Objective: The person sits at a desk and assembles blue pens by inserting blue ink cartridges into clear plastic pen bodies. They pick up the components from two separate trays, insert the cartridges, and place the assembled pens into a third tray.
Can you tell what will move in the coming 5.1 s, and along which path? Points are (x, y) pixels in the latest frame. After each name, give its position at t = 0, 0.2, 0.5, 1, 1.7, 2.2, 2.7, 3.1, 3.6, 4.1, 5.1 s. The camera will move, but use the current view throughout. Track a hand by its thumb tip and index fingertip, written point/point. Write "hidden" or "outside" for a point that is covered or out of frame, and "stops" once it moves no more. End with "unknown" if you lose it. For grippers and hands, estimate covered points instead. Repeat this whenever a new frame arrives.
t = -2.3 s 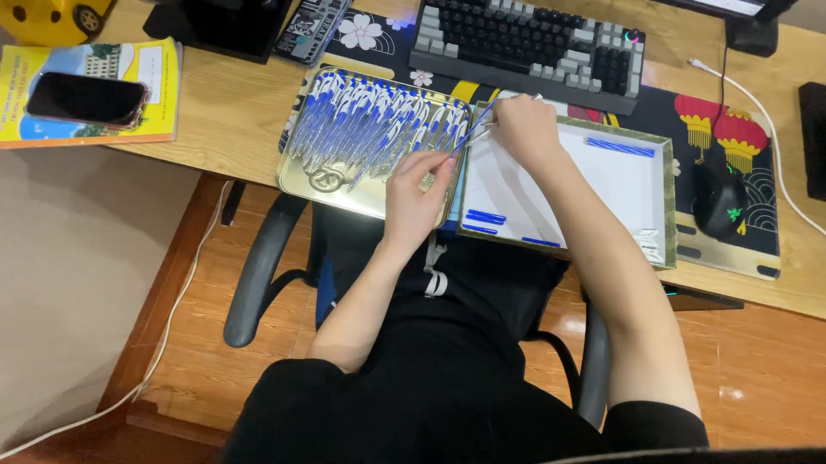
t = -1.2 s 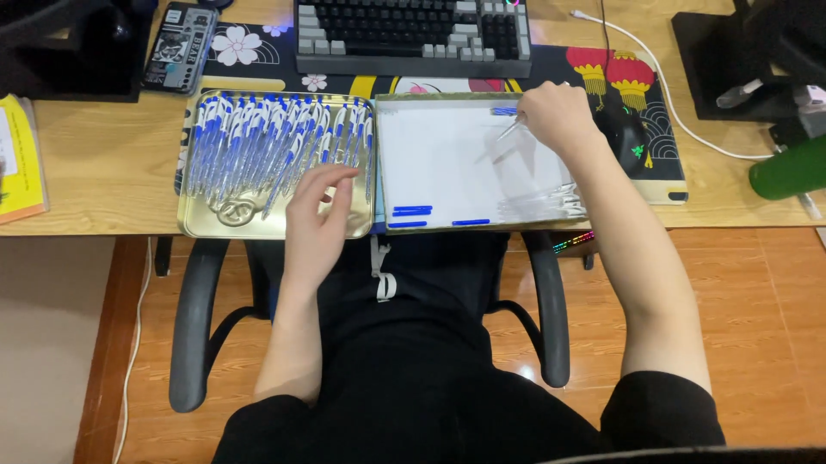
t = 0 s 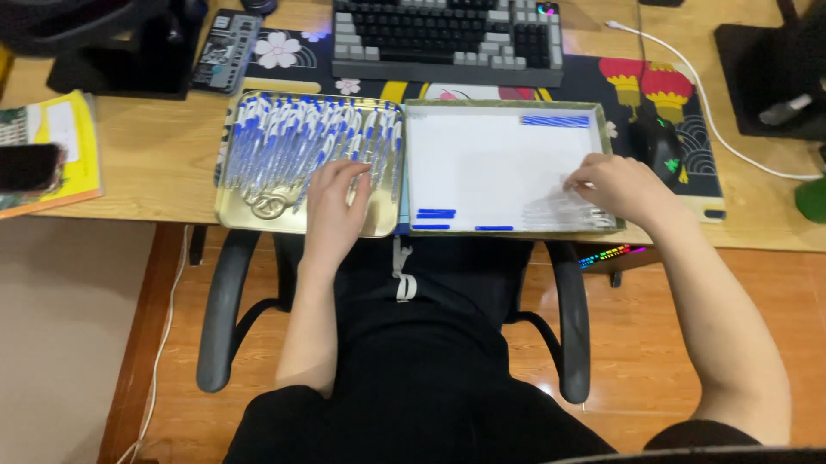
clear pen with white clip: hidden hidden hidden hidden (445, 183) (465, 224) (422, 201) (431, 202) (438, 207) (442, 228) (342, 210)
blue pen plunger: hidden hidden hidden hidden hidden hidden hidden hidden hidden (466, 217) (425, 209)
left hand: (365, 177)/(371, 170) (369, 180)/(366, 167) (360, 175)/(356, 164) (369, 175)/(357, 173) (394, 206)/(396, 199) (462, 238)/(472, 210) (404, 195)/(406, 173) (418, 202)/(408, 180) (431, 208)/(421, 192) (454, 225)/(453, 210) (359, 189)/(365, 181)
right hand: (579, 194)/(573, 190) (575, 192)/(570, 193) (566, 195)/(569, 197) (503, 175)/(492, 178) (503, 183)/(491, 139) (472, 213)/(465, 212) (524, 190)/(493, 176) (459, 214)/(445, 204) (453, 220)/(437, 212) (462, 222)/(461, 205) (431, 206)/(428, 202)

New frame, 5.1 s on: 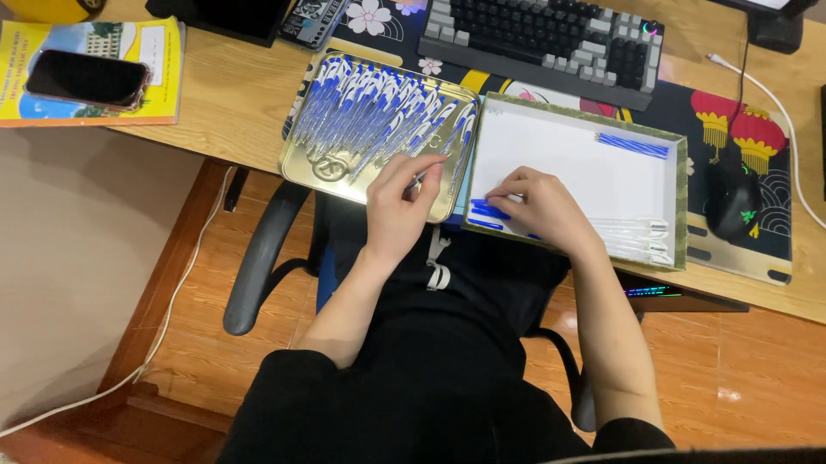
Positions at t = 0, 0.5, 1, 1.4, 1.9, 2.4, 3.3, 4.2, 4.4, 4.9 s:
clear pen with white clip: (416, 184) (493, 169) (598, 137) (666, 83) (587, 108) (499, 95) (519, 119) (645, 149) (636, 181) (636, 218)
blue ink cartridge: hidden hidden (538, 161) (554, 154) (534, 146) (459, 127) (492, 126) (629, 142) (638, 154) (638, 154)
left hand: (438, 167)/(446, 160) (453, 124)/(465, 120) (516, 170)/(511, 167) (521, 180)/(522, 174) (511, 174)/(507, 171) (449, 165)/(446, 162) (472, 163)/(468, 162) (439, 155)/(442, 154) (448, 161)/(447, 157) (443, 163)/(441, 149)
right hand: (494, 200)/(491, 196) (484, 230)/(469, 214) (594, 136)/(577, 131) (640, 85)/(633, 87) (550, 127)/(549, 128) (493, 114)/(499, 109) (489, 145)/(484, 132) (641, 162)/(651, 156) (632, 197)/(633, 187) (641, 216)/(635, 210)

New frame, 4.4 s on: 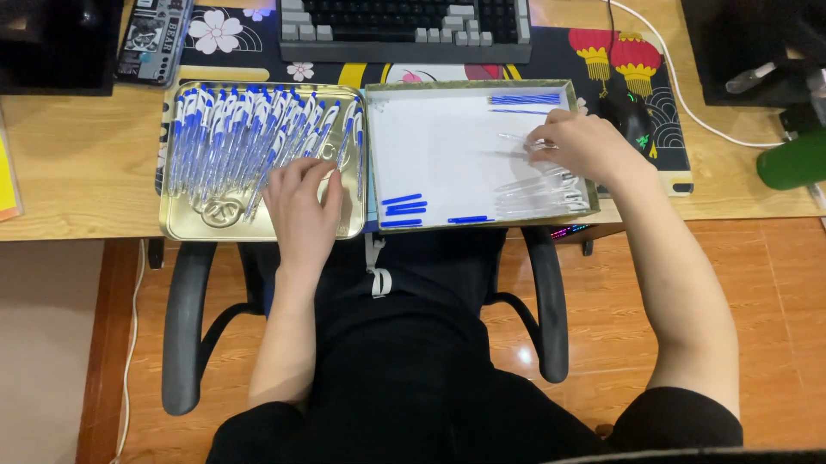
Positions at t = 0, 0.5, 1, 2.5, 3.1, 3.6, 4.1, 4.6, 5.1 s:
clear pen with white clip: (529, 142) (536, 180) (529, 193) (529, 193) (529, 193) (529, 193) (529, 193) hidden hidden
clear pen with white clip: hidden hidden (386, 165) (410, 214) (424, 214) (416, 211) (409, 227) (411, 228) (388, 220)
left hand: (337, 174)/(335, 169) (337, 175)/(329, 161) (339, 206)/(350, 189) (405, 215)/(396, 191) (389, 210)/(395, 188) (398, 213)/(401, 191) (424, 228)/(424, 209) (433, 226)/(433, 209) (416, 226)/(422, 212)
right hand: (532, 156)/(532, 144) (542, 174)/(538, 168) (449, 171)/(431, 139) (442, 218)/(422, 214) (435, 214)/(427, 209) (423, 219)/(417, 211) (468, 217)/(442, 197) (445, 207)/(447, 204) (439, 196)/(436, 196)

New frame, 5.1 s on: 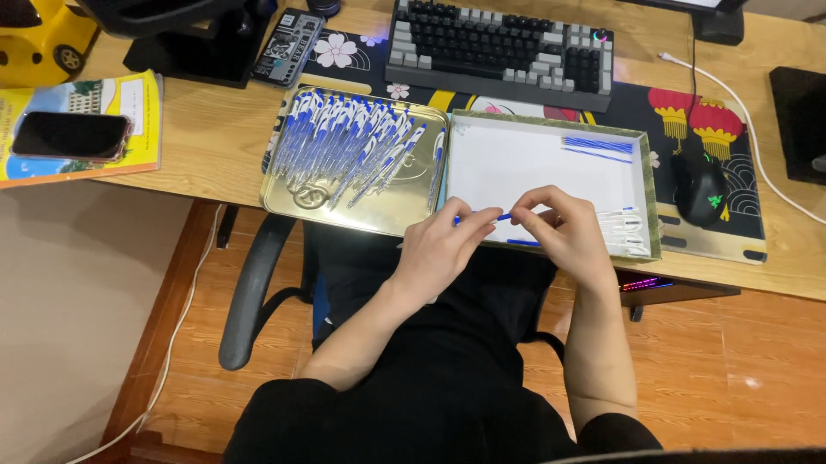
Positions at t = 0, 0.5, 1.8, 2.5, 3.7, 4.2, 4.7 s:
clear pen with white clip: (465, 219) (448, 205) (502, 183) (500, 158) (476, 96) (467, 97) (479, 94)
blue pen plunger: (503, 217) (520, 190) hidden hidden hidden hidden hidden
blue ink cartridge: hidden hidden hidden (479, 203) (451, 148) (450, 146) (438, 150)
left hand: (491, 227)/(498, 215) (456, 209)/(462, 198) (464, 211)/(458, 197) (487, 211)/(481, 206) (439, 187)/(433, 188) stops
right hand: (514, 206)/(511, 205) (533, 193)/(526, 181) (487, 191)/(474, 199) (483, 181)/(482, 171) (487, 129)/(487, 132) (479, 128)/(472, 131) (483, 122)/(475, 129)

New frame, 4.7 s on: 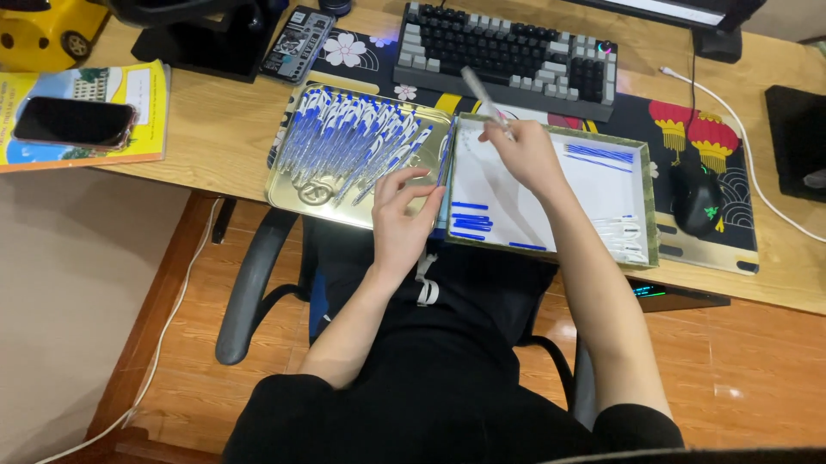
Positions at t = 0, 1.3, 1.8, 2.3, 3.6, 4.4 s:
clear pen with white clip: (487, 102) (601, 208) (600, 213) hidden hidden hidden
blue ink cartridge: (444, 155) (597, 178) stops
clear pen with white clip: hidden hidden hidden (467, 190) (501, 239) (486, 230)
left hand: (442, 191)/(438, 192) (420, 190)/(432, 183) (423, 181)/(418, 163) (428, 221)/(449, 191) (490, 245)/(499, 245) (469, 221)/(475, 203)
right hand: (489, 129)/(481, 136) (629, 205)/(623, 195) (633, 207)/(615, 213) (587, 200)/(571, 183) (511, 241)/(506, 228) (515, 239)/(513, 231)

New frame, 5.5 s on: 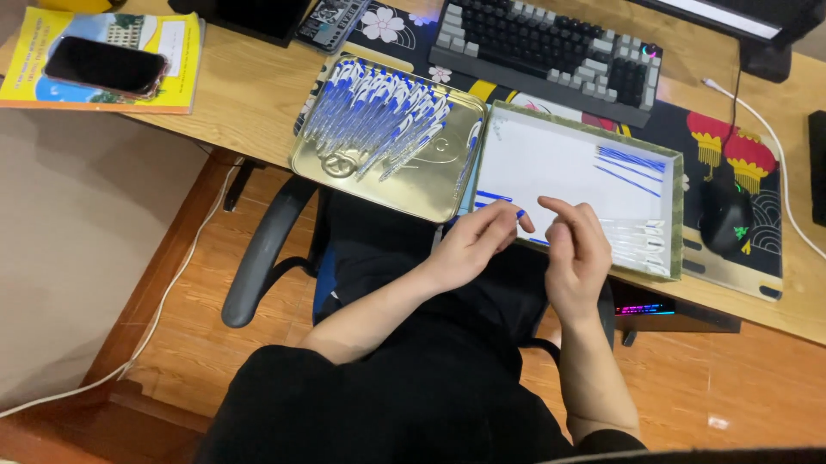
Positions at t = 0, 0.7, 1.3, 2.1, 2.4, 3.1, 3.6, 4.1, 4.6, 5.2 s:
clear pen with white clip: (506, 220) (500, 228) (442, 218) (439, 185) (521, 159) (701, 105) (636, 108) (511, 103) (505, 150) (631, 154)
blue pen plunger: (521, 214) (528, 218) (491, 205) (492, 201) (504, 194) stops
blue ink cartridge: hidden hidden hidden hidden hidden (555, 192) (542, 172) (483, 141) (473, 149) (619, 161)
left hand: (509, 214)/(528, 226) (506, 221)/(515, 244) (458, 183)/(473, 186) (397, 150)/(418, 146) (459, 172)/(473, 164) (519, 224)/(529, 217) (507, 214)/(515, 206) (468, 186)/(475, 173) (476, 191)/(482, 182) (463, 175)/(475, 171)
right hand: (563, 221)/(543, 201) (549, 209)/(540, 210) (489, 195)/(489, 189) (494, 194)/(489, 186) (517, 182)/(506, 168) (675, 113)/(644, 111) (577, 132)/(565, 137) (496, 119)/(510, 145) (480, 178)/(477, 165) (637, 167)/(652, 163)

